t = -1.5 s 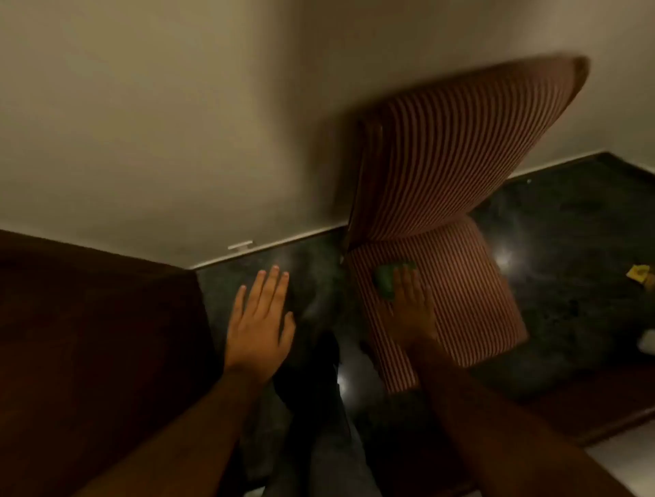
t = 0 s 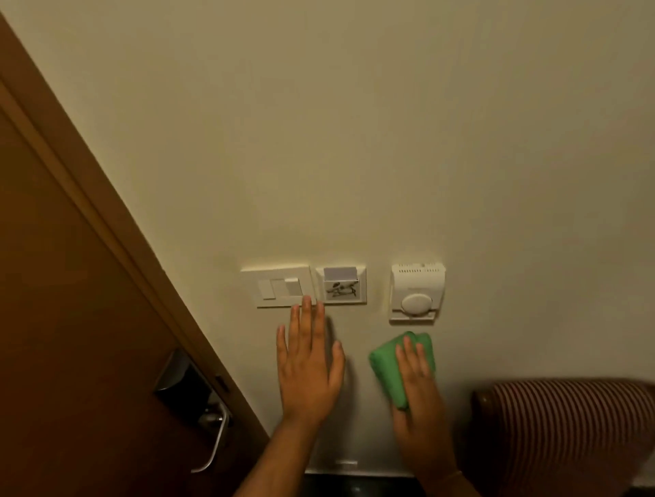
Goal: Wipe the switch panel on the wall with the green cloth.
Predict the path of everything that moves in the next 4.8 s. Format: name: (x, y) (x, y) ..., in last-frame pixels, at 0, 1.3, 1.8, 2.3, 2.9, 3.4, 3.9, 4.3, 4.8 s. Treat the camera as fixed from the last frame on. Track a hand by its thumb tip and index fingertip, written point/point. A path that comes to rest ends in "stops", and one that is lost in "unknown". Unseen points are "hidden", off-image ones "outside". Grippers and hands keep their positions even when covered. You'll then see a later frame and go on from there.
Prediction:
green cloth: (401, 365) (358, 318) (353, 312) (327, 313) (330, 311) (355, 301) (357, 299) (359, 310) (333, 300)
left hand: (335, 341)/(311, 300) (285, 230)/(272, 193) stops
right hand: (398, 393)/(400, 343) (358, 337)/(352, 305) (356, 335)/(347, 298) (330, 328)/(321, 299) (331, 328)/(323, 294) (350, 310)/(355, 286) (353, 309)/(351, 283) (355, 320)/(354, 296) (327, 311)/(321, 288)

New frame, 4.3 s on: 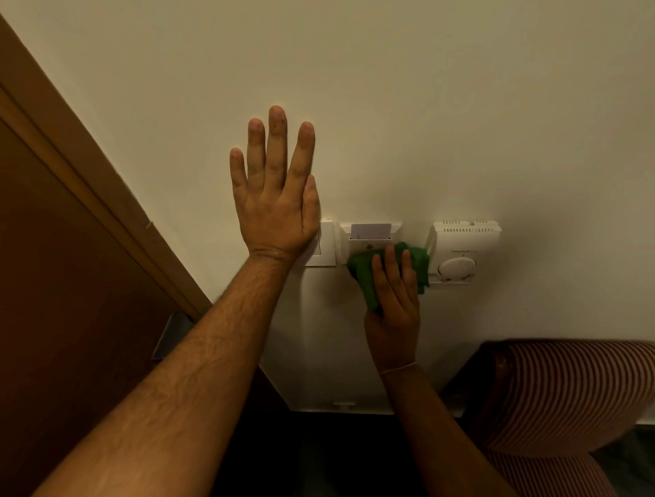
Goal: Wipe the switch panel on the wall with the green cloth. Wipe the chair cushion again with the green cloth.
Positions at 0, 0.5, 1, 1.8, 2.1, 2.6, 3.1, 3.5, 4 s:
green cloth: (387, 272) (358, 261) (384, 264) (384, 266) (350, 278) (396, 298) (442, 361) (522, 484) (520, 491)
left hand: (304, 173)/(289, 120) (304, 174)/(291, 120) (302, 172)/(288, 119) (304, 174)/(288, 119) (304, 173)/(289, 119) (303, 172)/(287, 115) (378, 371)/(366, 326) (437, 491)/(428, 450) (450, 494)/(444, 459)
right hand: (380, 283)/(382, 256) (350, 273)/(345, 246) (364, 278)/(373, 248) (377, 276)/(371, 252) (357, 293)/(328, 268) (397, 326)/(380, 285) (437, 394)/(418, 349) outside/(497, 471) outside/(511, 468)

